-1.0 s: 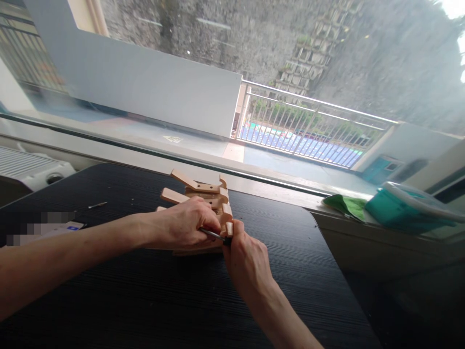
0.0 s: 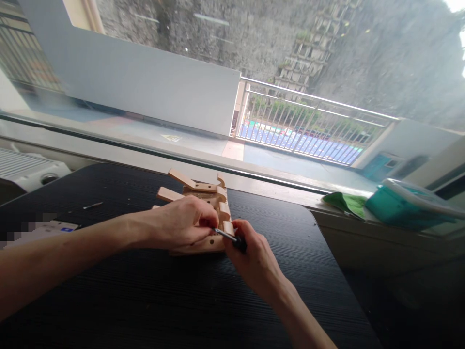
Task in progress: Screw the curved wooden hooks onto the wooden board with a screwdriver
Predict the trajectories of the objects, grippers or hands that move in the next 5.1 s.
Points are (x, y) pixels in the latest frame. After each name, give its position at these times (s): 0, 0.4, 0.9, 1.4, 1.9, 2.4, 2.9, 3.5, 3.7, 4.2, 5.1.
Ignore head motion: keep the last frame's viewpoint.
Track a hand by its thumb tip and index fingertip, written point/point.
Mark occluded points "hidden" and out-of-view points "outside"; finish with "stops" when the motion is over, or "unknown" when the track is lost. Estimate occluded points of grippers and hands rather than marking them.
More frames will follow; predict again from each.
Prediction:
black-handled screwdriver: (235, 239) (242, 232) (235, 238) (233, 242) (232, 243) (232, 244) (251, 234) (223, 243) (222, 242) (217, 237) (220, 238)
curved wooden hook: (206, 243) (205, 233) (202, 242) (210, 246) (211, 246) (212, 246) (214, 245) (211, 246) stops
small metal screw: hidden (211, 216) (211, 228) hidden hidden hidden hidden hidden hidden hidden hidden
right hand: (228, 239)/(227, 229) (232, 231)/(231, 222) (227, 240)/(226, 229) (227, 245)/(226, 231) (227, 244)/(225, 231) (226, 244)/(225, 232) (251, 244)/(240, 231) (234, 249)/(235, 261) (231, 250)/(233, 263) (230, 242)/(226, 255) (231, 241)/(221, 251)

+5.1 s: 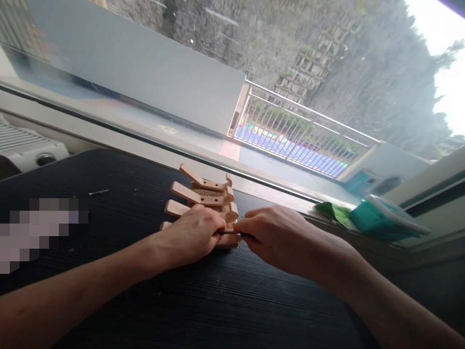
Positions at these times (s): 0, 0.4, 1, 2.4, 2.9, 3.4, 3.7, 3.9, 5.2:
black-handled screwdriver: (239, 234) (239, 233) (238, 224) (237, 226) (236, 226) (233, 225) (237, 217) (236, 218) (232, 215)
right hand: (251, 237)/(239, 246) (248, 235)/(245, 247) (237, 232)/(240, 242) (234, 233)/(246, 244) (232, 235)/(245, 245) (230, 238)/(239, 246) (243, 223)/(226, 225) (247, 220)/(236, 229) (237, 220)/(236, 229)

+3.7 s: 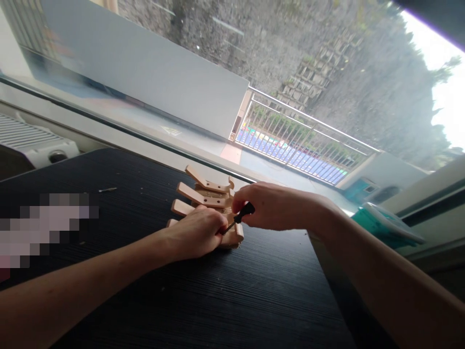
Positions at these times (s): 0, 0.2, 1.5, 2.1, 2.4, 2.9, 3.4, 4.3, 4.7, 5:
left hand: (222, 232)/(217, 244) (223, 231)/(217, 243) (224, 232)/(218, 243) (223, 233)/(217, 244) (224, 233)/(217, 245) (225, 232)/(217, 245) (225, 232)/(217, 245) (222, 232)/(217, 244) (229, 239)/(218, 246) (224, 234)/(221, 242)
right hand: (245, 222)/(229, 223) (249, 220)/(239, 228) (240, 219)/(238, 228) (249, 218)/(238, 226) (235, 222)/(240, 224) (236, 214)/(239, 223) (245, 219)/(240, 225) (241, 217)/(242, 227) (239, 220)/(244, 228) (241, 221)/(246, 228)

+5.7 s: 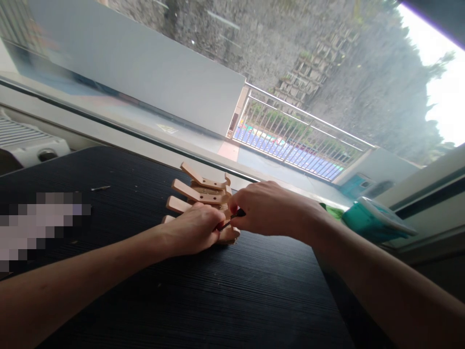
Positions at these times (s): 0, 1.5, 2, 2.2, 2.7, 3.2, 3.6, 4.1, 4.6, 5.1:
curved wooden hook: hidden (224, 234) (222, 233) (220, 234) (209, 231) (200, 229) stops
right hand: (237, 222)/(240, 221) (240, 211)/(228, 211) (234, 210)/(240, 223) (232, 209)/(240, 220) (241, 215)/(233, 216) (242, 208)/(235, 213) (243, 210)/(241, 219) (240, 215)/(239, 221) (241, 207)/(234, 212) (245, 210)/(233, 211)

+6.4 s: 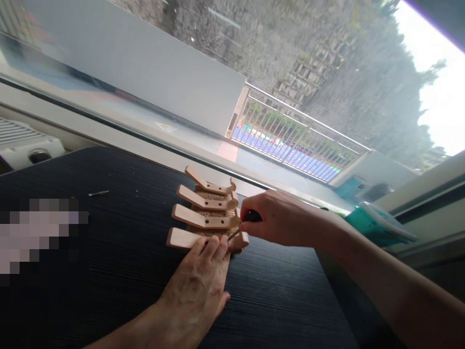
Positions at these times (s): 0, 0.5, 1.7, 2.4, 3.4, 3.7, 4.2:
curved wooden hook: (206, 240) (206, 241) (206, 241) (207, 245) (229, 247) stops
left hand: (233, 289)/(229, 248) (232, 292)/(230, 248) (231, 289)/(230, 249) (230, 290)/(232, 276) (228, 241)/(223, 243) (224, 241)/(218, 249) (224, 239)/(214, 251)
right hand: (247, 225)/(246, 228) (247, 224)/(239, 229) (253, 226)/(238, 227) (250, 221)/(249, 224) (249, 230)/(249, 235) (249, 229)/(250, 235) (249, 232)/(247, 238)

